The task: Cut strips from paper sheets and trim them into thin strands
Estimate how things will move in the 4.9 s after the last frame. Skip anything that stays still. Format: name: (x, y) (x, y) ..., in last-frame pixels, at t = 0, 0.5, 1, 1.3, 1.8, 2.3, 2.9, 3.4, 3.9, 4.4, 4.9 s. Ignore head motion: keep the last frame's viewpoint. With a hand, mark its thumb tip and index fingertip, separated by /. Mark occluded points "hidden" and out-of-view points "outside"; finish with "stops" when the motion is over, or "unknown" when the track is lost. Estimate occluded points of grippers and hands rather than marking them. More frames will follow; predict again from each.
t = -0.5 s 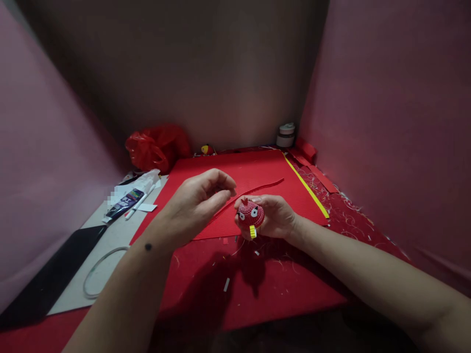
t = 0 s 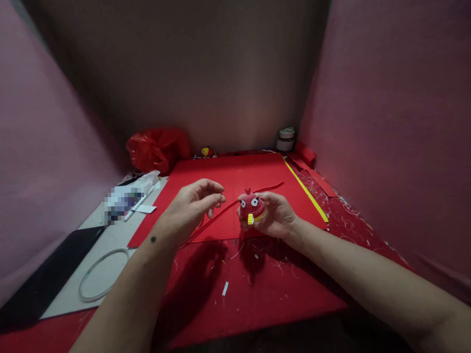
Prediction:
red quilled paper bird with white eyes: (252, 209) (255, 199) (250, 196) (246, 196) (244, 197) (240, 193) (242, 194) (252, 192) (255, 197) (253, 203) (253, 203)
red paper strip with white back: (232, 204) (232, 204) (232, 204) (232, 204) (232, 204) (246, 214) (237, 243) stops
left hand: (226, 197)/(223, 193) (231, 200)/(228, 197) (254, 203)/(232, 183) (252, 203)/(231, 184) (251, 203)/(233, 184) (244, 199)/(231, 179) (245, 202)/(233, 182) (249, 202)/(232, 180) (235, 189)/(227, 181) (236, 192)/(236, 190) (233, 191)/(233, 188)
right hand: (258, 196)/(246, 198) (263, 189)/(250, 189) (258, 187)/(251, 186) (255, 190)/(253, 187) (254, 192)/(252, 188) (253, 199)/(251, 184) (246, 204)/(249, 186) (261, 192)/(252, 181) (267, 192)/(247, 187) (265, 197)/(243, 193) (266, 197)/(243, 195)

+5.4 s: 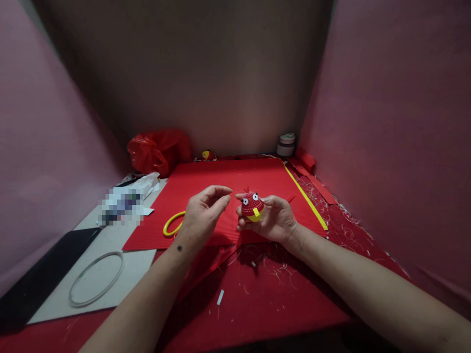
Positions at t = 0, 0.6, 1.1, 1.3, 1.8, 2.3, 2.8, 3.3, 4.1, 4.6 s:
red quilled paper bird with white eyes: (252, 208) (245, 215) (245, 218) (245, 218) (244, 217) (248, 211) (249, 203) (250, 199) (242, 202) (237, 200)
left hand: (232, 197)/(232, 194) (237, 199)/(236, 196) (236, 201)/(236, 205) (237, 201)/(235, 205) (237, 201)/(235, 205) (227, 194)/(229, 193) (230, 195)/(230, 197) (235, 196)/(228, 192) (246, 211)/(231, 190) (243, 206)/(229, 189)
right hand: (265, 201)/(244, 200) (256, 210)/(240, 201) (255, 213)/(240, 203) (253, 212)/(239, 202) (253, 212)/(238, 203) (257, 206)/(243, 198) (260, 199)/(246, 196) (258, 198)/(250, 192) (248, 213)/(246, 190) (252, 206)/(247, 191)

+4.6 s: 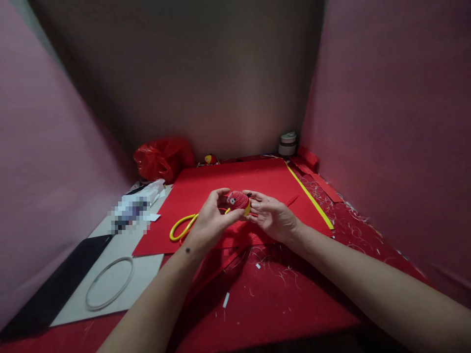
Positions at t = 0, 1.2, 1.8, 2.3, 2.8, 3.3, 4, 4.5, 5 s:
red quilled paper bird with white eyes: (238, 203) (216, 152) (219, 156) stops
left hand: (245, 208)/(231, 193) (221, 152)/(210, 145) (224, 158)/(211, 152) (223, 158)/(211, 152) (224, 159)/(211, 151) (221, 159)/(211, 152) (220, 156)/(211, 150) (221, 153)/(211, 148) (217, 158)/(215, 154)
right hand: (253, 208)/(249, 193) (260, 216)/(253, 212) (259, 217)/(252, 213) (259, 216)/(251, 212) (260, 217)/(252, 212) (260, 216)/(252, 212) (261, 217)/(253, 212) stops

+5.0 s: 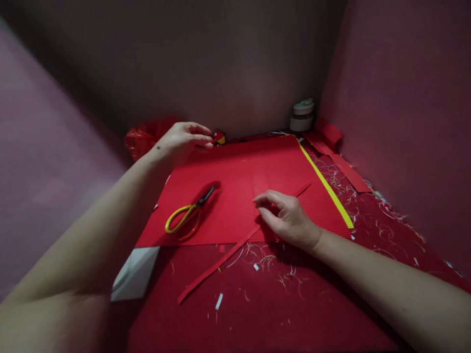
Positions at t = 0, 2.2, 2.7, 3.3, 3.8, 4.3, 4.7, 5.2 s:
red paper strip with white back: (244, 240) hidden (258, 176) (275, 176) (265, 186) (264, 188) (283, 190) (266, 198)
right hand: (263, 208)/(255, 206) (199, 266)/(184, 230) (249, 166)/(243, 167) (285, 155)/(265, 165) (263, 188)/(251, 184) (251, 200)/(245, 203) (242, 208)/(242, 210) (246, 209)/(244, 201)

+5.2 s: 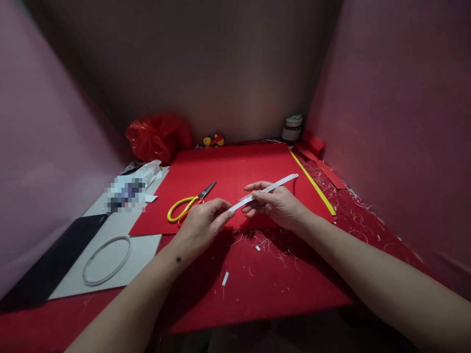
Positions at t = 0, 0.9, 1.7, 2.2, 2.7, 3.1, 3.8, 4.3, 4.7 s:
red paper strip with white back: (263, 192) (263, 190) (257, 192) (258, 190) (260, 188) (260, 187) (260, 187) (260, 183) (272, 181)
left hand: (234, 212)/(232, 213) (236, 216)/(233, 220) (227, 201)/(224, 216) (226, 214)/(221, 222) (224, 218)/(220, 220) (222, 221)/(221, 221) (229, 214)/(222, 220) (236, 217)/(231, 220) (189, 213)/(188, 213)
right hand: (252, 194)/(248, 189) (255, 185)/(248, 195) (255, 194)/(250, 192) (257, 192)/(253, 189) (261, 190)/(255, 186) (260, 190)/(256, 185) (259, 191)/(255, 185) (243, 210)/(244, 208) (250, 206)/(252, 205)

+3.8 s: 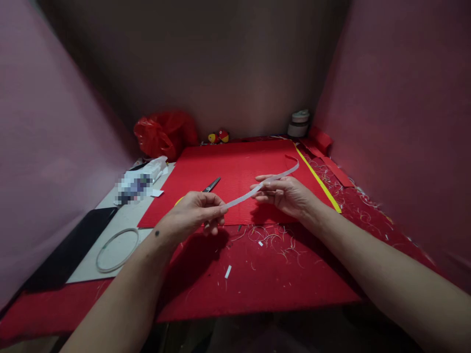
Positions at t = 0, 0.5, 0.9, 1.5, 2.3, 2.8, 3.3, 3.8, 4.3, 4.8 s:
red paper strip with white back: (263, 183) (264, 179) (276, 177) (281, 174) stops
scissors with yellow and orange handles: (208, 189) (208, 189) (204, 196) (224, 189) (228, 214) stops
left hand: (233, 209)/(226, 215) (239, 213)/(235, 215) (194, 207)/(192, 208) (220, 209)/(210, 208) (219, 232)/(210, 234) (217, 233)/(210, 239) (218, 237)/(213, 236) stops
right hand: (262, 187)/(258, 182) (246, 206)/(248, 204) (253, 202)/(255, 201) (258, 202)/(263, 200) stops

